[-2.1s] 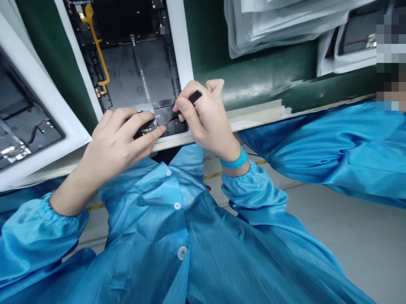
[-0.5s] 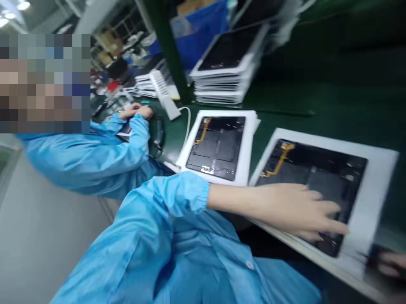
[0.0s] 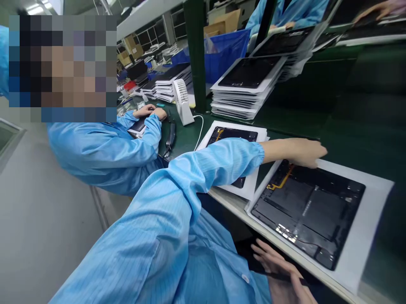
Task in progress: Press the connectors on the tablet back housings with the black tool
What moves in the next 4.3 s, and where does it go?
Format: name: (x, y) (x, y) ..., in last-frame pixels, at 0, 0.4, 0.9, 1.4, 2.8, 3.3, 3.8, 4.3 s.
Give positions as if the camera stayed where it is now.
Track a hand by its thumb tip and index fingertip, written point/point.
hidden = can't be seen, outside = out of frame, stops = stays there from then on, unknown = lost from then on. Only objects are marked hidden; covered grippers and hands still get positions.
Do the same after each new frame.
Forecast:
black pointed tool: (285, 278) (286, 266) outside (236, 203) (273, 184) (249, 175) hidden hidden
tablet back housing on white sheet: (309, 211) (301, 207) (335, 230) (238, 159) (229, 155) (220, 156) (219, 153) (225, 153)
left hand: (310, 165)/(309, 164) (327, 169)/(318, 159) (355, 177)/(338, 176) (256, 124)/(229, 123) (211, 120)/(209, 113) (211, 144)/(211, 133) (222, 130)/(220, 127) (246, 119)/(238, 92)
right hand: (286, 263)/(265, 255) (305, 262)/(284, 243) outside/(312, 274) (247, 197)/(227, 190) (278, 174)/(254, 169) (246, 163)/(235, 160) (264, 154)/(255, 152) (296, 162)/(274, 160)

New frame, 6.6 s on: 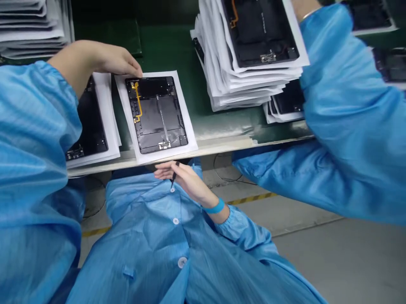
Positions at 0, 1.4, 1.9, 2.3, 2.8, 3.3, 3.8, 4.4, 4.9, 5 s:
black pointed tool: (174, 175) (193, 128) (191, 126) (188, 130) (185, 132) (185, 133) (186, 133) (186, 133) (184, 135) (183, 135)
left hand: (146, 64)/(135, 72) (166, 148)/(174, 141) (169, 148)/(176, 142) (168, 149)/(174, 141) (166, 149)/(175, 143) (161, 150)/(174, 145) (165, 149)/(169, 146) stops
right hand: (170, 160)/(156, 166) (188, 123)/(186, 134) (188, 119)/(182, 132) (184, 124)/(180, 136) (182, 125)/(178, 138) (182, 128)/(178, 137) (182, 129)/(178, 138) (182, 129)/(178, 139) (179, 132)/(176, 140) (179, 131)/(176, 140)

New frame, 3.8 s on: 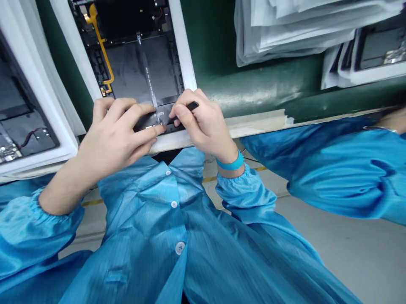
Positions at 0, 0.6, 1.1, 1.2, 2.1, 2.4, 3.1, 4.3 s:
black pointed tool: (183, 113) (184, 112) (180, 115) (179, 116) (176, 110) (182, 103) (189, 99) (213, 93)
left hand: (153, 137)/(159, 131) (151, 134)/(161, 130) (154, 136)/(159, 129) (153, 136)/(159, 129) (151, 133)/(162, 127) (153, 133)/(160, 124) (157, 134)/(161, 124) (162, 128)/(176, 108)
right hand: (176, 107)/(171, 120) (175, 108)/(171, 121) (170, 113)/(169, 122) (169, 113)/(168, 122) (169, 107)/(166, 117) (174, 95)/(170, 112) (191, 82)/(180, 104) (222, 72)/(199, 106)

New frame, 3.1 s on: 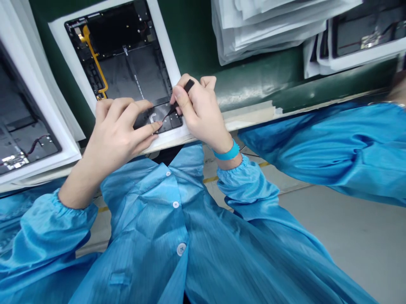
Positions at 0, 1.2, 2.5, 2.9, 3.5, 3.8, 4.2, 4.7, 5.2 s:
black pointed tool: (179, 100) (198, 93) (116, 204) (83, 223) (188, 200) (205, 191) (306, 94) (369, 36) hidden
tablet back housing on white sheet: (122, 69) (122, 69) (45, 85) (17, 91) outside stops
left hand: (154, 134)/(157, 125) (157, 128)/(168, 109) outside unknown
right hand: (177, 85)/(172, 106) (201, 73)/(188, 106) (99, 198)/(83, 181) (60, 224)/(59, 221) (196, 188)/(171, 193) (223, 177)/(188, 184) unknown

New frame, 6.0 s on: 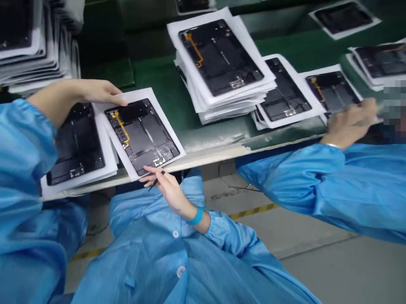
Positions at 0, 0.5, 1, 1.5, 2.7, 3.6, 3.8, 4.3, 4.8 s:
black pointed tool: (156, 179) (180, 159) (172, 138) (171, 145) (171, 139) (173, 146) (172, 148) stops
left hand: (118, 105)/(119, 109) (149, 148)/(151, 144) (155, 167)/(162, 160) (156, 168)/(163, 160) (156, 167)/(160, 157) (155, 165)/(158, 158) (154, 165)/(160, 160) stops
right hand: (156, 171)/(141, 171) (177, 148)/(168, 161) (165, 134)/(169, 145) (163, 143)/(165, 152) (163, 137)/(169, 145) (168, 143)/(167, 152) (167, 146)/(167, 154) stops

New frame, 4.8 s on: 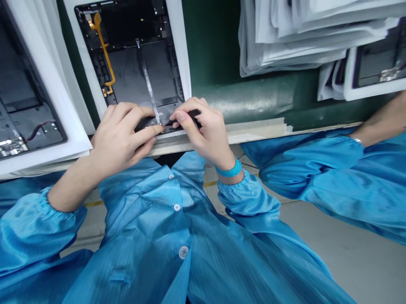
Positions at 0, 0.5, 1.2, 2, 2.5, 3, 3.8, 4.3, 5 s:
black pointed tool: (185, 117) (182, 116) (183, 115) (184, 115) (179, 118) (179, 113) (180, 111) (188, 103) (190, 106)
left hand: (152, 136)/(163, 129) (151, 136)/(163, 130) (152, 134)/(161, 129) (155, 132)/(163, 130) (152, 132)/(161, 127) (154, 133)/(161, 129) (152, 132)/(160, 127) (153, 133)/(167, 125) (153, 133)/(169, 124)
right hand: (175, 112)/(172, 124) (171, 111)/(169, 123) (174, 110)/(172, 122) (175, 109)/(173, 122) (169, 115)/(169, 125) (170, 108)/(169, 122) (172, 105)/(168, 117) (182, 89)/(177, 110) (181, 101)/(176, 117)

